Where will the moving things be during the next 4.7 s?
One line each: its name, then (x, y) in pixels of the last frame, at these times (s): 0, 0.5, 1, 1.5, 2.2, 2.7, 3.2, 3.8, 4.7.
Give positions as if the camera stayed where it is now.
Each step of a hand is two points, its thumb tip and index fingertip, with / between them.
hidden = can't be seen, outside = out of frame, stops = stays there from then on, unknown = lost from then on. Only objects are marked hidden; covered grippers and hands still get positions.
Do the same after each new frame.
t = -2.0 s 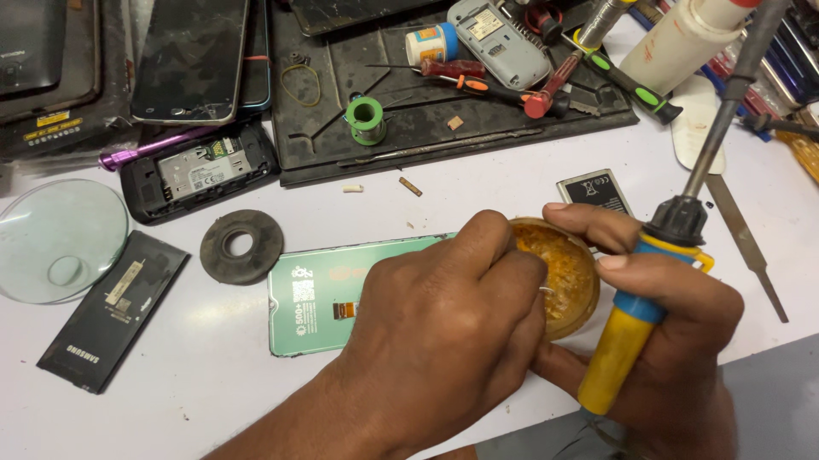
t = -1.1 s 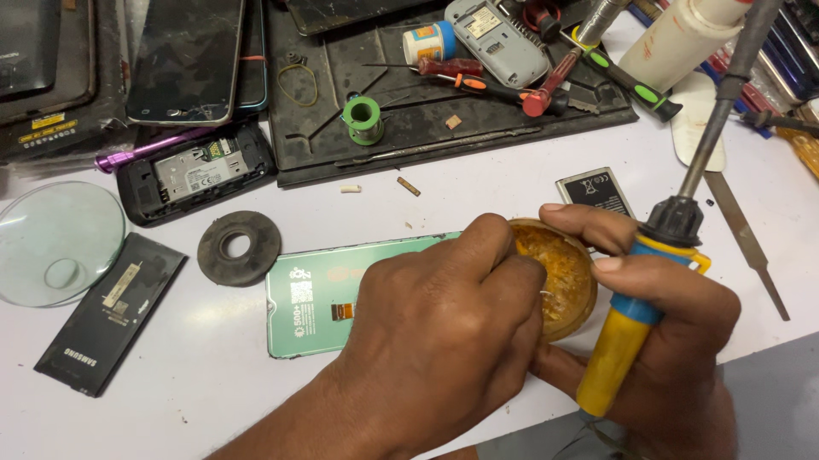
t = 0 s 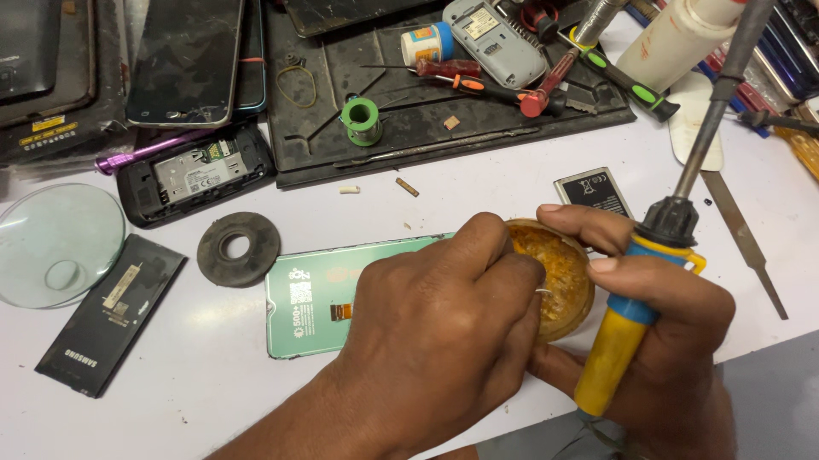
soldering iron with blue and yellow handle: (669, 222) outside outside (732, 220) (722, 212) (714, 216) (736, 221) (726, 219) (718, 223)
jar of orange flux paste: (541, 279) (645, 207) (669, 182) stops
coiled thin white wire: (540, 291) (484, 272) (429, 217) (359, 157) (286, 113) (326, 99) (399, 163) (422, 189) (428, 196)
green solder spool: (361, 120) (361, 120) (361, 120) (361, 120) (361, 120) (368, 120) (469, 184) (501, 213) (511, 219)
left hand: (530, 302)/(521, 293) (521, 268)/(521, 244) (471, 208)/(468, 203) (401, 137)/(398, 140) (344, 110)/(315, 94) (392, 132)/(331, 93) (477, 204)/(420, 155) (501, 240)/(447, 183) (503, 242)/(451, 193)
right hand: (498, 345)/(609, 266) (588, 255)/(741, 174) (700, 192)/(796, 148) outside/(755, 223) (792, 226)/(720, 218) (789, 223)/(710, 218) outside/(735, 233) (816, 200)/(730, 229) (810, 200)/(723, 224)

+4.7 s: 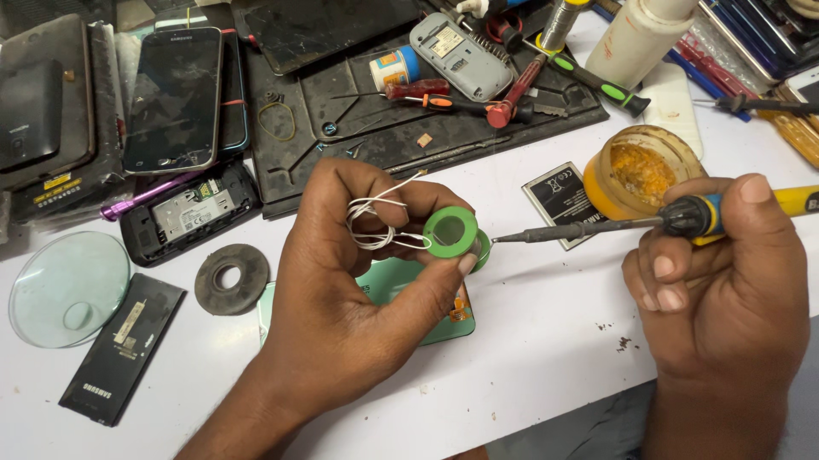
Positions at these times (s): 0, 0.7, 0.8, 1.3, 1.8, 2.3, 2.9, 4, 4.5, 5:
soldering iron with blue and yellow handle: (685, 217) (697, 216) (703, 217) (722, 217) (730, 220) (683, 250) (690, 260) (685, 270) (705, 284) (673, 335)
coiled thin white wire: (375, 221) (326, 159) (304, 141) (351, 203) (401, 270) (392, 337) (424, 356) (413, 335) (417, 333) (420, 333)
green solder spool: (456, 236) (371, 170) (354, 160) (333, 160) stops
left hand: (454, 258)/(395, 217) (381, 180)/(332, 151) (364, 166)/(309, 138) (301, 134)/(317, 161) (425, 276)/(427, 275) (411, 335)/(400, 331) (439, 354)/(436, 341) (432, 334)/(429, 326) (438, 333)/(425, 327) (441, 333)/(430, 330)
right hand: (772, 188)/(689, 218) (786, 186)/(706, 220) (788, 187)/(708, 221) (808, 190)/(719, 225) (812, 201)/(729, 238) (756, 237)/(681, 261) (760, 252)/(692, 270) (748, 262)/(683, 283) (770, 287)/(696, 286) (718, 339)/(692, 316)

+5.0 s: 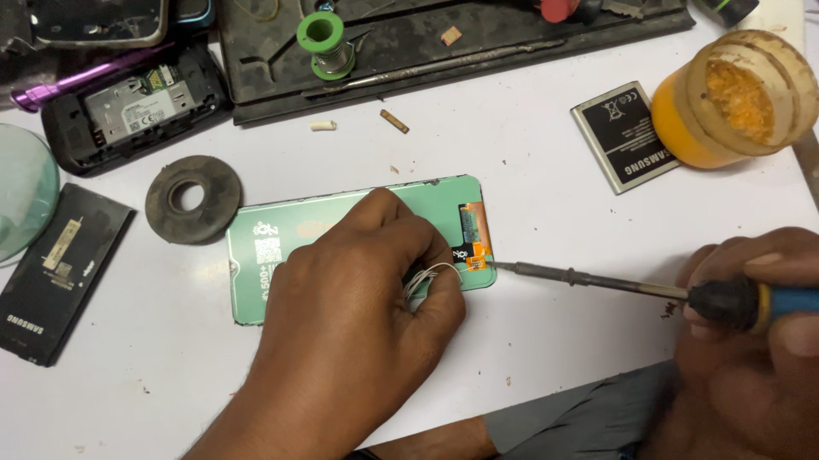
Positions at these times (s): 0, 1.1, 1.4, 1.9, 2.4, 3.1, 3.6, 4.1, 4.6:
soldering iron with blue and yellow handle: (724, 302) (709, 313) (703, 313) (709, 313) (698, 315) (698, 318) (696, 319) (713, 313) (692, 312)
right hand: (788, 311)/(753, 282) (720, 339)/(753, 304) (716, 333)/(747, 288) (698, 339)/(744, 297) (740, 340)/(736, 302) (738, 345)/(744, 303) (745, 331)/(747, 279) (743, 343)/(751, 310) (735, 335)/(728, 306)

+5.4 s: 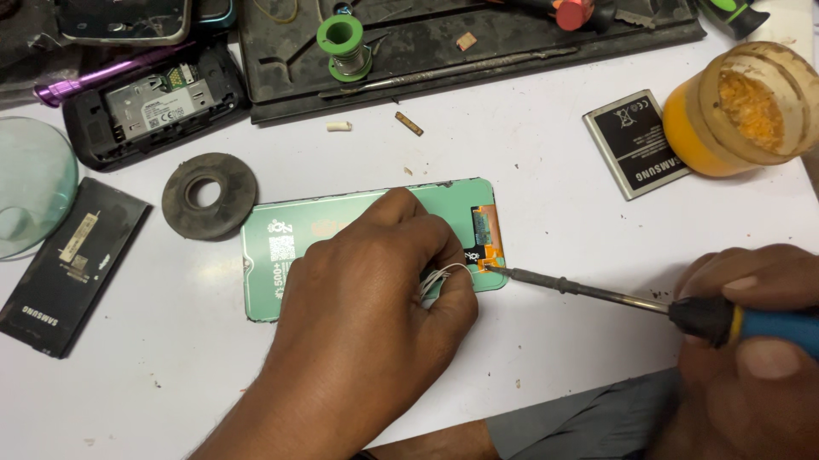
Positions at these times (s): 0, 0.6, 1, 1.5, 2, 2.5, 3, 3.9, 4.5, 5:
soldering iron with blue and yellow handle: (701, 318) (716, 319) (711, 320) (736, 318) (732, 317) (730, 318) (714, 322) (704, 324) (702, 323) (717, 323)
right hand: (748, 335)/(741, 307) (760, 340)/(754, 306) (747, 337)/(742, 303) (791, 342)/(757, 309) (795, 336)/(769, 306) (784, 331)/(763, 308) (766, 340)/(753, 310) (744, 340)/(746, 309) (749, 353)/(744, 315) (752, 331)/(758, 296)

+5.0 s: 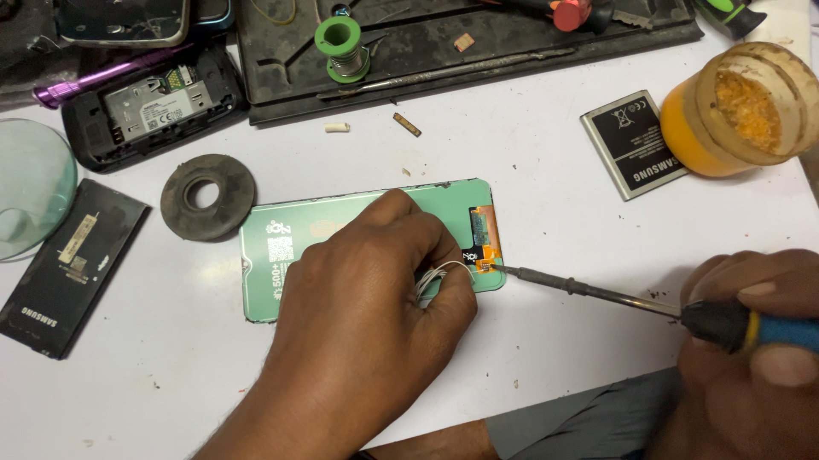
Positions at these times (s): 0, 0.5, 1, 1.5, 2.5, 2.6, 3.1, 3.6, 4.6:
soldering iron with blue and yellow handle: (715, 323) (716, 322) (705, 321) (703, 321) (705, 320) (703, 319) (699, 318) (699, 317) (715, 314)
right hand: (750, 331)/(755, 296) (765, 344)/(752, 314) (745, 348)/(744, 316) (751, 350)/(742, 315) (750, 340)/(742, 304) (750, 342)/(742, 313) (748, 338)/(744, 306) (741, 328)/(743, 294) (772, 323)/(747, 295)

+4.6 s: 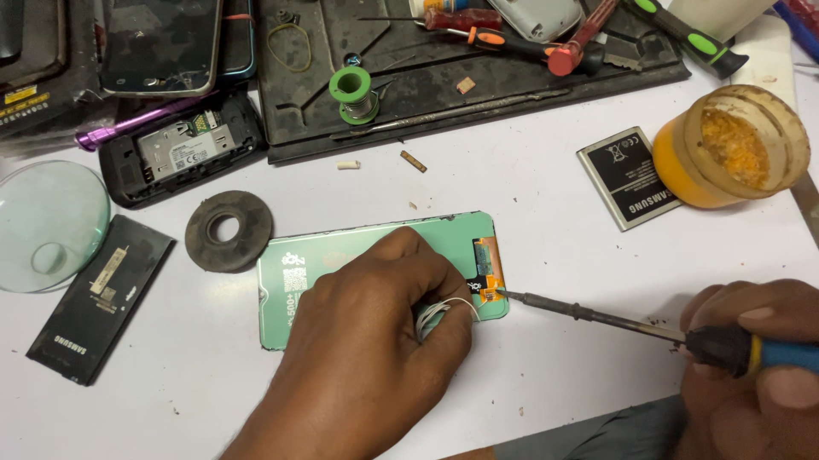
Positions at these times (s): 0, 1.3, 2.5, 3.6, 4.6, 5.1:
soldering iron with blue and yellow handle: (719, 348) (709, 350) (703, 350) (703, 349) (698, 349) (694, 351)
right hand: (776, 358)/(750, 328) (763, 363)/(756, 323) (740, 357)/(754, 314) (744, 365)/(757, 316) (738, 356)/(749, 304) (729, 362)/(731, 311)

